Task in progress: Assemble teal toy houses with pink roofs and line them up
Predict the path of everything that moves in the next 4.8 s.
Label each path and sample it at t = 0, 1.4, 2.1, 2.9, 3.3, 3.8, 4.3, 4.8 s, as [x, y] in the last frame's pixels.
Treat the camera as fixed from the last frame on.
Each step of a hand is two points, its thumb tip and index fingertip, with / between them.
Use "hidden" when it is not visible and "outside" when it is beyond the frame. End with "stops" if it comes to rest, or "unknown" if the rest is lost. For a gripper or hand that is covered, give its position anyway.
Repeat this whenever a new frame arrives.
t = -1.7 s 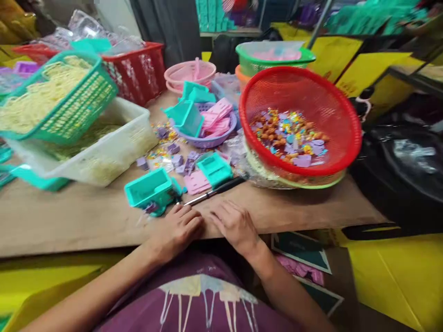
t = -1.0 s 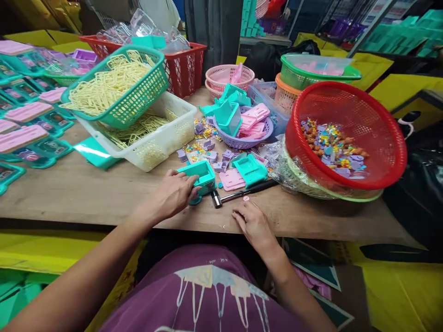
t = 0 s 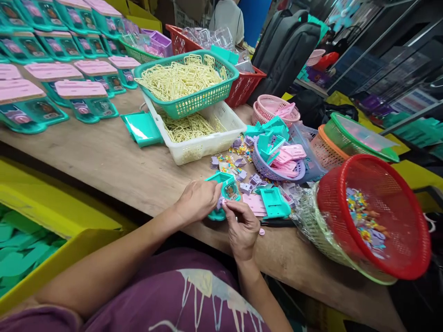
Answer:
teal toy house body: [224, 194] [224, 196] [226, 199] [227, 202] [228, 202] [229, 202] [213, 193] [205, 186]
left hand: [219, 190]/[214, 194] [224, 194]/[217, 197] [225, 190]/[218, 201] [229, 197]/[222, 205] [227, 195]/[222, 204] [232, 204]/[225, 210] [218, 217]/[211, 203] [201, 212]/[208, 198]
right hand: [225, 208]/[224, 205] [226, 215]/[223, 213] [228, 215]/[226, 211] [233, 221]/[228, 222] [233, 222]/[230, 223] [235, 229]/[228, 231] [216, 221]/[209, 222] [210, 208]/[204, 188]

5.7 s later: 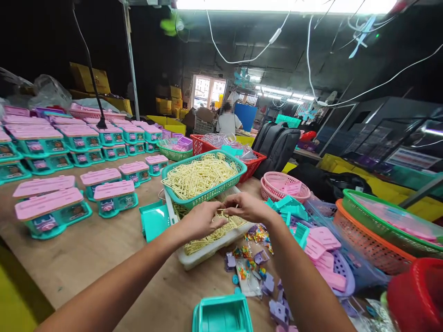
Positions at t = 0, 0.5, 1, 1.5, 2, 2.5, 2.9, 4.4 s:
bunch of pale yellow plastic frames: [220, 218] [207, 198] [208, 201] [208, 201] [208, 204] [210, 205] [213, 206] [228, 203]
left hand: [225, 220]/[224, 212] [206, 189]/[206, 192] [210, 193]/[203, 195] [211, 194]/[206, 194] [209, 194]/[209, 194] [210, 196]/[211, 195] [213, 198]/[214, 200] [206, 188]/[202, 190]
right hand: [227, 213]/[223, 215] [223, 188]/[220, 191] [221, 218]/[225, 216] [228, 232]/[229, 226] [230, 225]/[229, 220] [229, 204]/[234, 212] [232, 207]/[220, 198] [234, 201]/[237, 211]

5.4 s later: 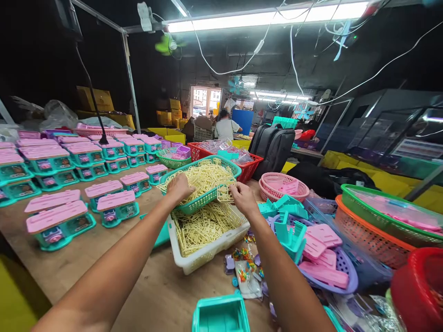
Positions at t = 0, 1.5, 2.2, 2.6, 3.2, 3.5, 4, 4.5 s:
bunch of pale yellow plastic frames: [226, 192] [224, 219] [237, 239] [266, 254] outside outside outside outside
left hand: [194, 188]/[188, 183] [195, 199]/[192, 195] [192, 197]/[191, 185] [187, 187]/[180, 186] outside outside outside outside
right hand: [230, 185]/[232, 194] [233, 213]/[232, 224] [243, 231]/[241, 241] [273, 249]/[262, 248] outside outside outside outside

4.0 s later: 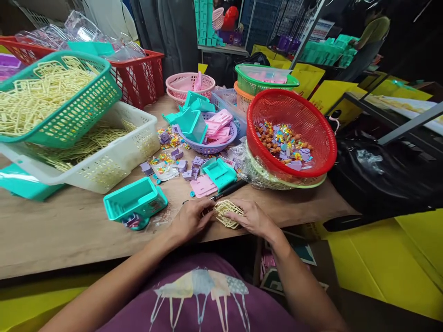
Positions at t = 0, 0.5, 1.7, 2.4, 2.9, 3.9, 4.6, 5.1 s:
bunch of pale yellow plastic frames: [228, 213] [224, 211] [213, 215] [212, 212] [219, 202] [240, 192] [231, 196] [224, 206]
small white sticker sheet: hidden hidden hidden [227, 164] [213, 167] [219, 194] [196, 160] [191, 157]
left hand: [215, 212]/[216, 212] [202, 217]/[211, 217] [213, 172]/[218, 171] [222, 163]/[220, 165] [219, 156]/[216, 160] [218, 185]/[218, 191] [189, 153]/[187, 156] [198, 153]/[201, 151]
right hand: [225, 214]/[220, 209] [231, 198]/[224, 205] [213, 220]/[214, 216] [213, 219]/[216, 212] [226, 204]/[221, 201] [235, 191]/[233, 180] [228, 196]/[229, 195] [229, 207]/[221, 197]

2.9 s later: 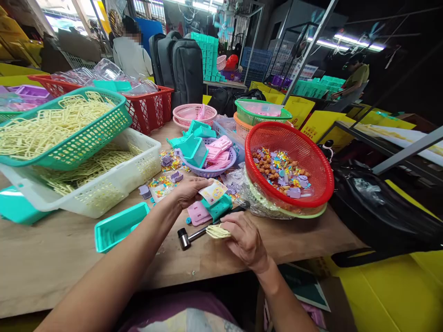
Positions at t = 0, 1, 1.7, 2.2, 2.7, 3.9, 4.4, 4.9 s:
teal toy house body: [121, 227] [121, 227] [121, 227] [121, 227] [121, 227] [121, 227] [121, 227] [114, 236]
bunch of pale yellow plastic frames: [217, 231] [240, 220] [230, 223] [223, 234] [222, 235] [212, 214] [119, 221] [138, 217]
small white sticker sheet: [213, 191] [218, 220] [197, 183] [191, 180] [185, 177] stops
small bag of colorful parts: [234, 192] [234, 192] [234, 192] [234, 192] [234, 195] [200, 219] hidden hidden
left hand: [219, 182]/[215, 186] [217, 213]/[217, 219] [190, 178]/[188, 179] [199, 178]/[201, 176] [235, 185]/[233, 182] [204, 212]/[203, 215] [86, 211]/[104, 205] [114, 222]/[120, 209]
right hand: [224, 235]/[219, 231] [234, 220]/[233, 207] [227, 225]/[228, 224] [227, 237]/[219, 226] [227, 237]/[221, 235] [216, 207]/[209, 199] [122, 228]/[116, 222] [118, 236]/[111, 222]

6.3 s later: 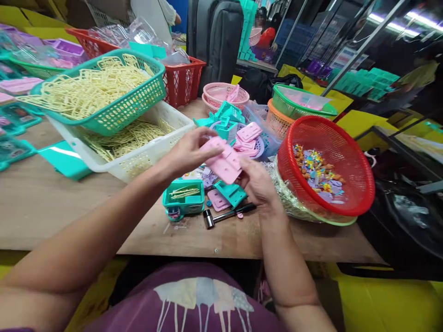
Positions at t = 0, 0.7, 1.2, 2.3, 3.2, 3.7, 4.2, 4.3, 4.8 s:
teal toy house body: [183, 199] [173, 206] [166, 213] outside outside outside hidden hidden hidden
pink toy roof: [222, 159] [181, 191] [177, 191] outside outside outside hidden hidden hidden
left hand: [226, 150]/[220, 139] [172, 182]/[177, 174] [165, 182]/[176, 173] outside outside outside unknown
right hand: [238, 159]/[230, 162] [186, 178]/[183, 179] [201, 175]/[187, 172] outside [43, 133]/outside [14, 124]/outside [9, 162]/[1, 152] [94, 182]/[98, 174] [166, 244]/[170, 220]

